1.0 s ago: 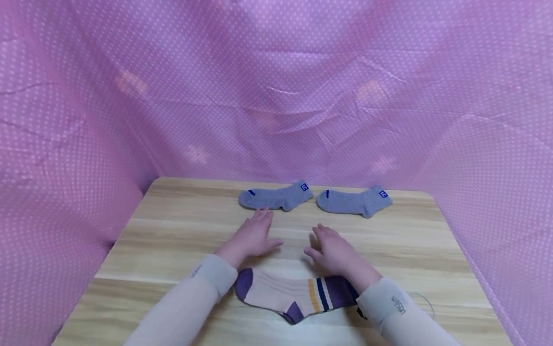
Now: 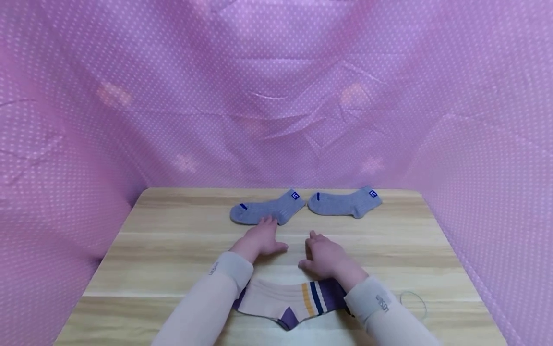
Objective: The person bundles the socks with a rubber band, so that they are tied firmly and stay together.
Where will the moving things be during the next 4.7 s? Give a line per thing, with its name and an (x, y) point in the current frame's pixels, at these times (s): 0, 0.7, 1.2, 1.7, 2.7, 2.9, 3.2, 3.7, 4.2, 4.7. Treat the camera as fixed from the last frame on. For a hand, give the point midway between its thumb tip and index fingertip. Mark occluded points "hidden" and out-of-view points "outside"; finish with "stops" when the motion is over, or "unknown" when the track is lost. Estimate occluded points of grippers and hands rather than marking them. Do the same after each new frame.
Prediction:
gray sock with blue logo: (269, 210) (268, 220) (270, 227) (271, 231) (273, 236) (272, 236) (274, 241) (277, 245) (282, 245) (286, 245)
left hand: (278, 232) (279, 245) (280, 254) (281, 260) (227, 214) (227, 223) (233, 230) (236, 240) (239, 241) (240, 232)
right hand: (299, 261) (299, 254) (299, 253) (298, 253) (299, 207) (298, 208) (296, 213) (301, 222) (307, 223) (313, 223)

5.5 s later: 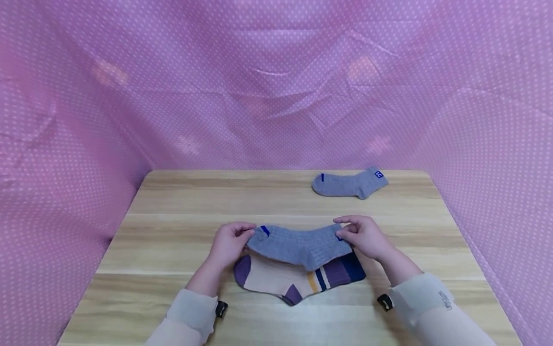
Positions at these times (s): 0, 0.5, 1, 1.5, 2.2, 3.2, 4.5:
gray sock with blue logo: (300, 246) (311, 261) (313, 266) stops
left hand: (251, 229) (263, 242) (267, 246) (268, 247) (267, 253) (307, 304) (289, 263)
right hand: (332, 227) (342, 241) (343, 247) (344, 249) (344, 250) (337, 277) (332, 206)

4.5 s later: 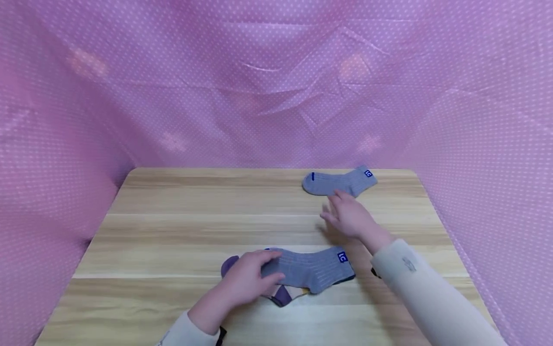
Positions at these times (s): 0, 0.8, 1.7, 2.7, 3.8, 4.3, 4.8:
gray sock with blue logo: (340, 184) (339, 185) (325, 194) (316, 205) (302, 212) stops
left hand: (280, 264) (261, 248) (259, 248) (259, 246) (255, 237) (246, 201) (256, 204)
right hand: (323, 205) (322, 202) (310, 215) (298, 232) (294, 221) (332, 187) (328, 192)

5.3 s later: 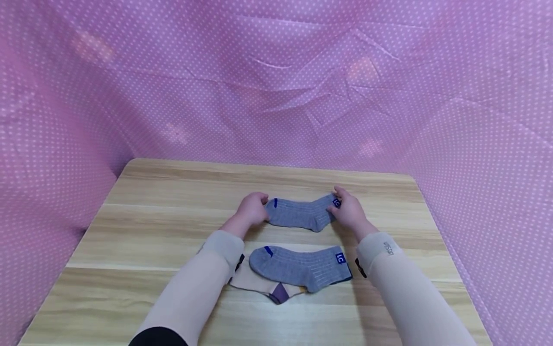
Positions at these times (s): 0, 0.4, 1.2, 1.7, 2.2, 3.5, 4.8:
gray sock with blue logo: (303, 214) (304, 219) (304, 224) (304, 230) (307, 240) (306, 264) (305, 264)
left hand: (264, 206) (266, 210) (266, 204) (262, 205) (261, 214) (262, 236) (267, 238)
right hand: (328, 196) (328, 201) (330, 213) (330, 212) (336, 223) (333, 244) (339, 242)

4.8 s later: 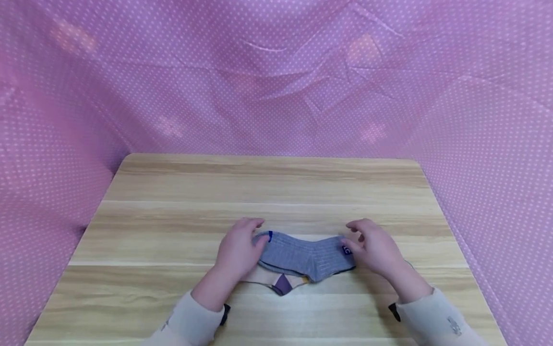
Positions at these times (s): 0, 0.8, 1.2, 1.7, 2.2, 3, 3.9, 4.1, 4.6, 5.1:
gray sock with blue logo: (307, 257) (303, 255) (303, 253) (297, 254) (277, 255) (264, 257) (253, 250) (253, 244) stops
beige and purple striped socks: (289, 281) (289, 281) (246, 266) (239, 265) (221, 256) (210, 250) (205, 237) (209, 245) stops
green rubber band: (403, 270) (403, 270) (403, 270) (405, 270) (405, 269) (398, 251) (406, 245) (398, 248) (390, 253) (372, 252)
left hand: (266, 231) (302, 289) (300, 289) (290, 289) (266, 281) (244, 270) (246, 261) (270, 267) (279, 269) (279, 259)
right hand: (341, 233) (331, 268) (352, 244) (404, 260) (402, 261) (402, 248) (391, 235) (382, 237) (371, 244) (353, 248)

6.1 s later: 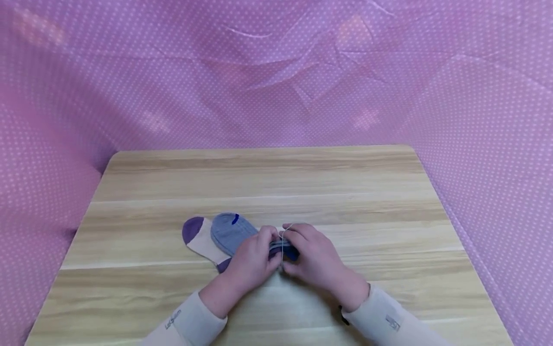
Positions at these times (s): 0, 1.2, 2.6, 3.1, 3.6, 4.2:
gray sock with blue logo: (246, 236) (251, 227) (245, 214) (265, 225) (263, 237) (269, 243)
beige and purple striped socks: (209, 247) (213, 244) (259, 238) (264, 248) (269, 251) (270, 251)
green rubber band: (283, 249) (270, 239) (287, 230) (289, 240) (276, 242) (283, 249)
left hand: (274, 244) (267, 235) (245, 216) (258, 230) (266, 237) (276, 240)
right hand: (278, 249) (278, 241) (274, 230) (274, 236) (264, 242) (279, 253)

